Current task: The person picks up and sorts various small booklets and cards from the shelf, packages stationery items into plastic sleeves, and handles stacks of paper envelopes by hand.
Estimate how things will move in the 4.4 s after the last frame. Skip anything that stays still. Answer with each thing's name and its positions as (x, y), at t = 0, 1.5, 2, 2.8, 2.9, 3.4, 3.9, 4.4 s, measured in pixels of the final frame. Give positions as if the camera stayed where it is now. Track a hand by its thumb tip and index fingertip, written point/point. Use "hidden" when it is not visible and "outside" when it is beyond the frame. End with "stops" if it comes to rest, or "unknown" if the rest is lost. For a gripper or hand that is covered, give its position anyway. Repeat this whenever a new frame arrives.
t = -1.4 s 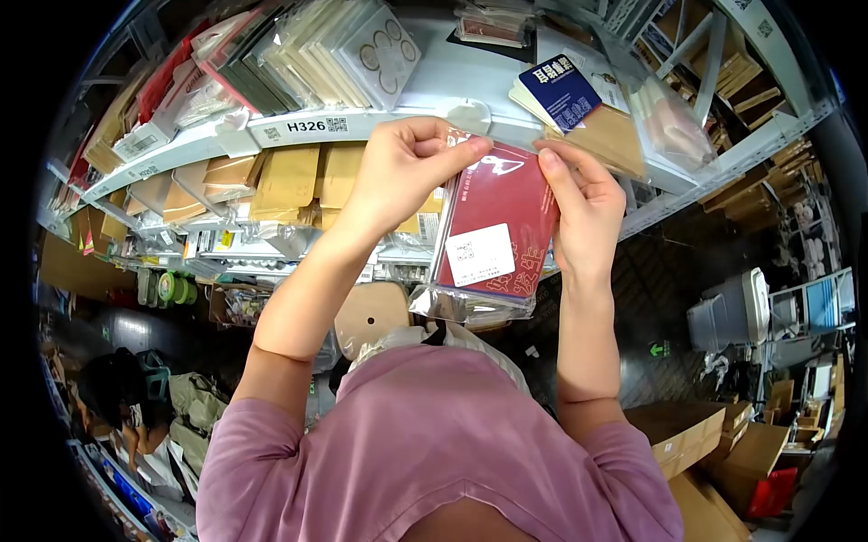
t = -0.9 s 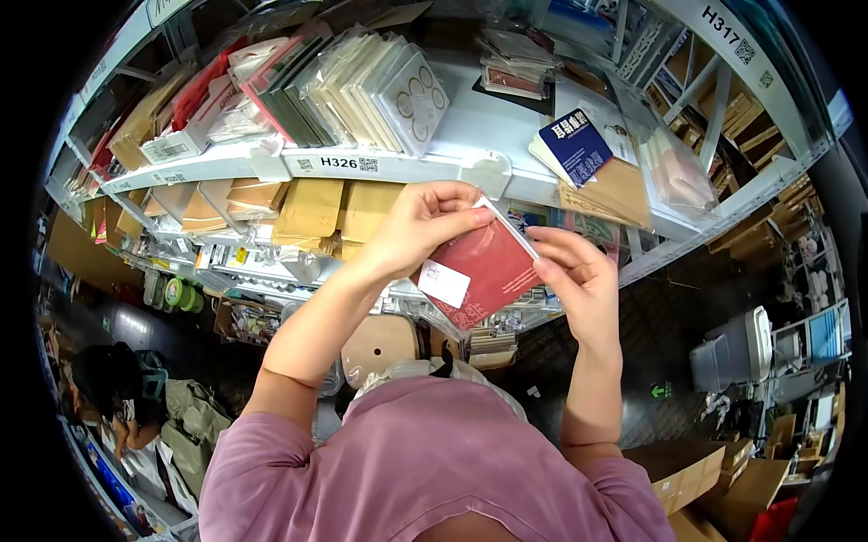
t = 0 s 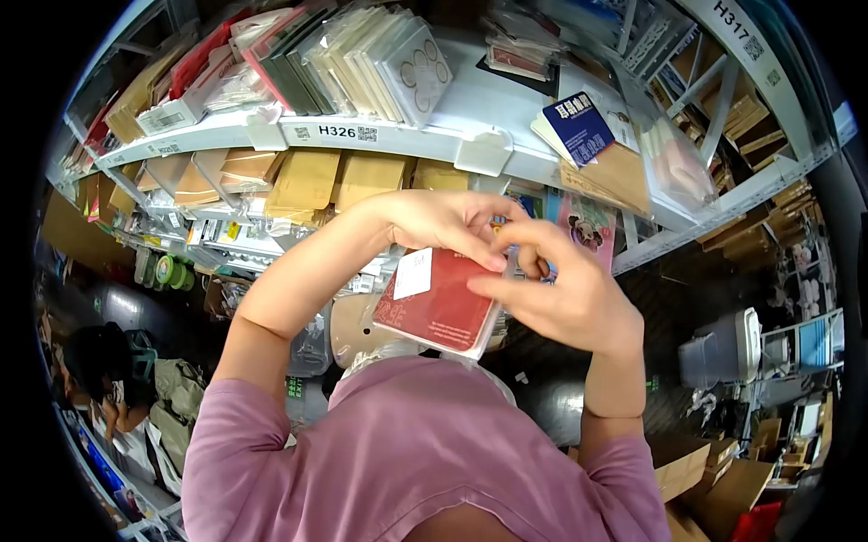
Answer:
dark red booklets in plastic sleeves: (438, 298) (438, 66) (438, 66) (435, 65) (429, 64) (421, 67) (428, 46) (420, 58)
stack of small blue and red booklets: (576, 130) (580, 118) (583, 130) (484, 85) (474, 82) (457, 72) (464, 71) (483, 74)
left hand: (497, 274)/(533, 240) (418, 131)/(395, 82) (546, 153)/(567, 122) (443, 122)/(439, 100) (443, 122)/(442, 98) (449, 122)/(445, 105) (438, 91)/(437, 71) (468, 117)/(474, 95)
right hand: (513, 297)/(489, 283) (605, 146)/(617, 131) (599, 131)/(622, 114) (488, 72)/(508, 71) (465, 64)/(491, 75) (464, 49)/(478, 43) (487, 102)/(490, 69) (546, 18)/(557, 16)

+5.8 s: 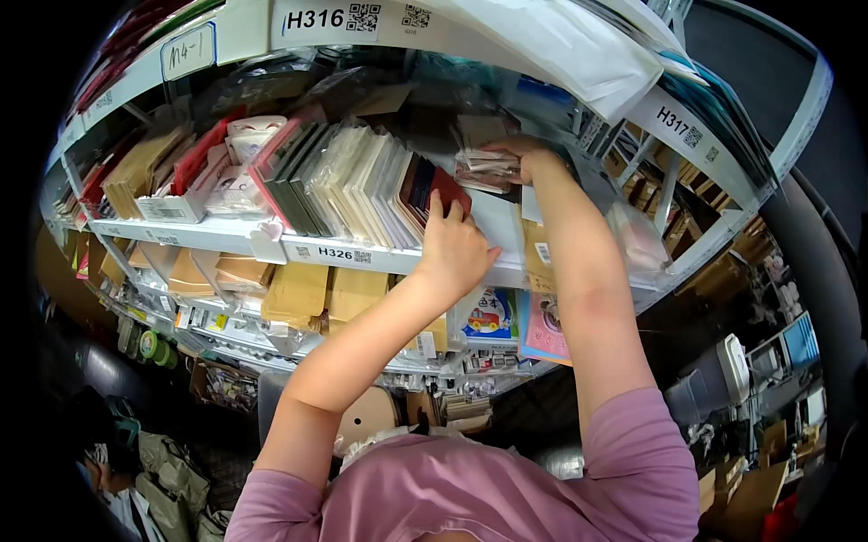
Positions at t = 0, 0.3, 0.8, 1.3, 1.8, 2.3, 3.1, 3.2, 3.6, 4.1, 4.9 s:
stack of small blue and red booklets: (441, 192) (442, 192) (441, 186) (436, 182) (440, 184) (427, 175) (425, 216) (425, 216) hidden hidden hidden
stack of plastic-wrapped white cards: (487, 152) (488, 155) (545, 178) (554, 214) (560, 199) (465, 185) (454, 187) (456, 187) (464, 180) (477, 186) (456, 169)
left hand: (490, 250)/(463, 237) (491, 251)/(463, 239) (496, 248)/(466, 233) (493, 235)/(472, 204) (462, 233)/(455, 225) (436, 225)/(430, 191) (434, 232)/(417, 194) (434, 232)/(416, 192) (464, 225)/(445, 162) (477, 200)/(476, 172) (488, 195)/(472, 179)
right hand: (480, 149)/(492, 151) (486, 152)/(495, 155) (563, 195)/(572, 165) (567, 233)/(606, 176) (579, 201)/(603, 186) (458, 229)/(497, 168) (448, 231)/(489, 195) (462, 238)/(491, 204) (480, 225)/(485, 228) (489, 240)/(495, 219) (474, 204)/(469, 208)

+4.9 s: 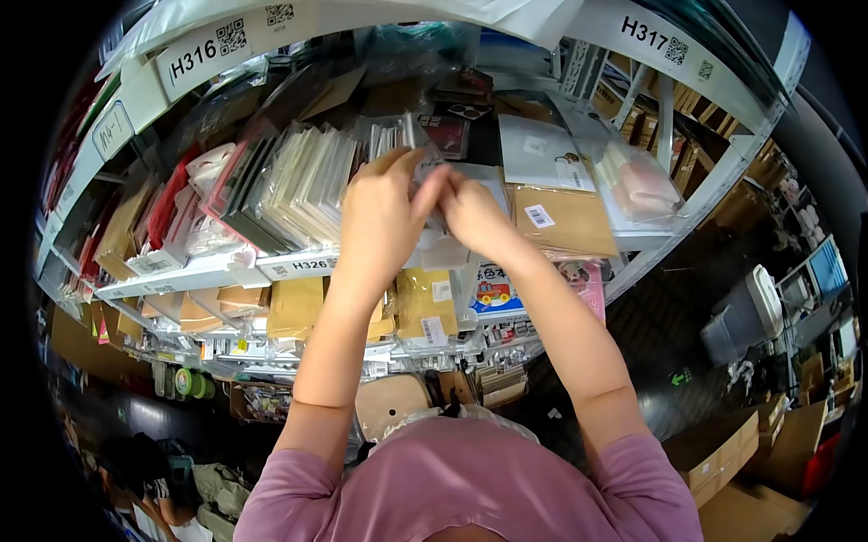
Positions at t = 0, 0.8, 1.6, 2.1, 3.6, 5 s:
stack of plastic-wrapped white cards: (403, 149) (415, 156) (417, 163) (406, 152) (432, 175) (413, 186)
plastic-wrapped red card pack with ring-patterned back: (445, 135) (442, 126) (466, 166) (444, 161) (458, 164) (450, 178)
left hand: (439, 170)/(421, 156) (428, 188)/(425, 169) (434, 194)/(415, 145) (429, 189)/(424, 141) (458, 114)/(449, 113) (456, 145)/(438, 136)
right hand: (437, 180)/(438, 184) (466, 141)/(466, 142) (469, 190)/(475, 161) (445, 195)/(461, 169) (467, 193)/(481, 150) (464, 214)/(459, 179)

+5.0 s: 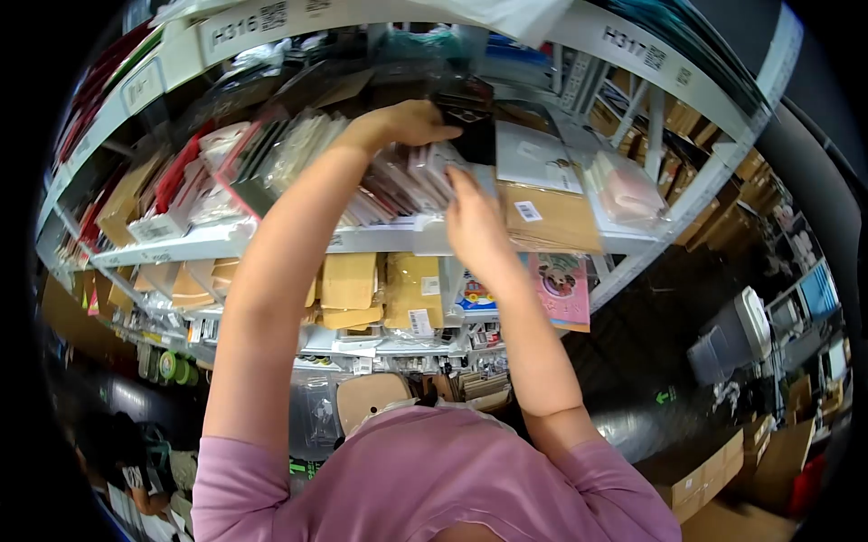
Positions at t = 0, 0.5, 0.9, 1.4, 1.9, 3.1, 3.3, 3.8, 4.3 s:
stack of plastic-wrapped white cards: (411, 176) (407, 157) stops
white stationery pack with key ring: (536, 157) (536, 157) (538, 155) (564, 139) (541, 250) (524, 257) (517, 258) (509, 273) (492, 297)
left hand: (454, 140)/(438, 133) (473, 190)/(460, 166) (494, 230)/(501, 207) (488, 258)/(497, 253) (518, 289)/(515, 249) (489, 279)/(492, 256) (459, 234)/(479, 221) (446, 232)/(468, 216) (437, 253)/(457, 223)
right hand: (456, 200)/(454, 169) (486, 250)/(479, 220) (591, 189)/(588, 161) (615, 173)/(611, 158) (594, 329)/(594, 316) (555, 343)/(555, 317) (553, 345)/(546, 314) (611, 231)/(602, 207) (580, 276)/(567, 246)

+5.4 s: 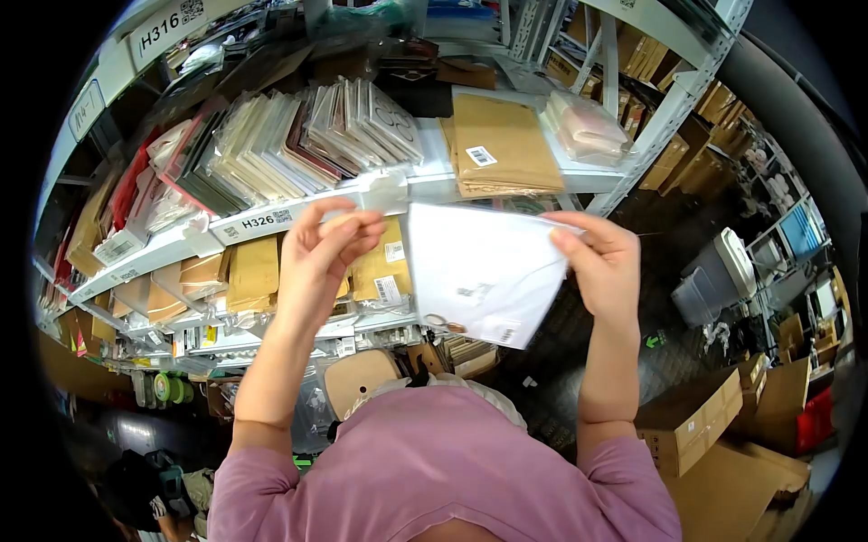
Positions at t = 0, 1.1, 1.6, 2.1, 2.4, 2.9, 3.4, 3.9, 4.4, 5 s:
white stationery pack with key ring: (486, 271) (421, 307) (415, 315) (423, 320) (423, 326) (452, 305) (519, 124) (515, 125) (539, 94) (539, 94)
stack of ornate kraft letter paper packs: (500, 149) (500, 149) (500, 149) (500, 149) (494, 139) (572, 123) (684, 184) (695, 208) (573, 194) (526, 161)
kraft paper in long clear barcoded sleeve: (505, 142) (502, 136) (495, 120) (496, 133) (502, 134) (570, 118) (681, 178) (695, 202) (572, 194) (533, 158)
left hand: (355, 230)/(358, 210) (374, 353)/(376, 285) (375, 358)/(377, 296) (381, 359)/(386, 294) (380, 366)/(388, 297) (408, 340)/(414, 267) (510, 129)/(498, 106) (493, 125)/(471, 96) (519, 179)/(540, 187) (499, 152)/(501, 148)
right hand: (553, 236)/(545, 216) (548, 182)/(546, 159) (556, 165)/(556, 152) (528, 191)/(512, 154) (540, 183)/(519, 157) (627, 185)/(629, 166) (700, 265)/(709, 251) (699, 292)/(704, 281) (592, 263)/(590, 248) (620, 238)/(632, 215)

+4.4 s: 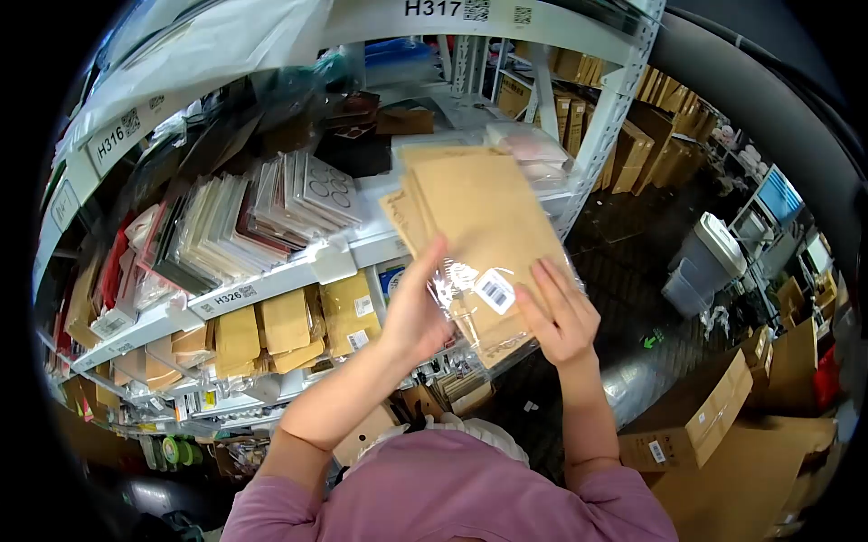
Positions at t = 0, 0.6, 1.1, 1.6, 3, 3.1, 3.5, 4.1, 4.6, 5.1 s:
stack of ornate kraft letter paper packs: (471, 247) (439, 215) (416, 238) (431, 241) (442, 251) (444, 251) (442, 251) (447, 244) (459, 252) (438, 170)
kraft paper in long clear barcoded sleeve: (481, 241) (454, 206) (430, 199) (447, 182) (475, 177) (488, 168) (508, 307) (510, 302) (547, 201) (578, 192)
left hand: (434, 235)/(466, 233) (421, 206)/(426, 200) (396, 203)/(415, 208) (397, 228)/(412, 225) (406, 237)/(427, 234) (410, 241)/(428, 237) (413, 238)/(428, 236) (418, 245)/(428, 232) (423, 261)/(434, 242) (416, 164)/(394, 149)
right hand: (529, 298)/(522, 285) (556, 267)/(562, 242) (481, 260)/(471, 240) (507, 203)/(487, 189) (524, 222)/(519, 212) (545, 209)/(540, 190) (533, 246)/(499, 230) (542, 219)/(545, 187) (584, 179)/(580, 187) (627, 216)/(614, 214)

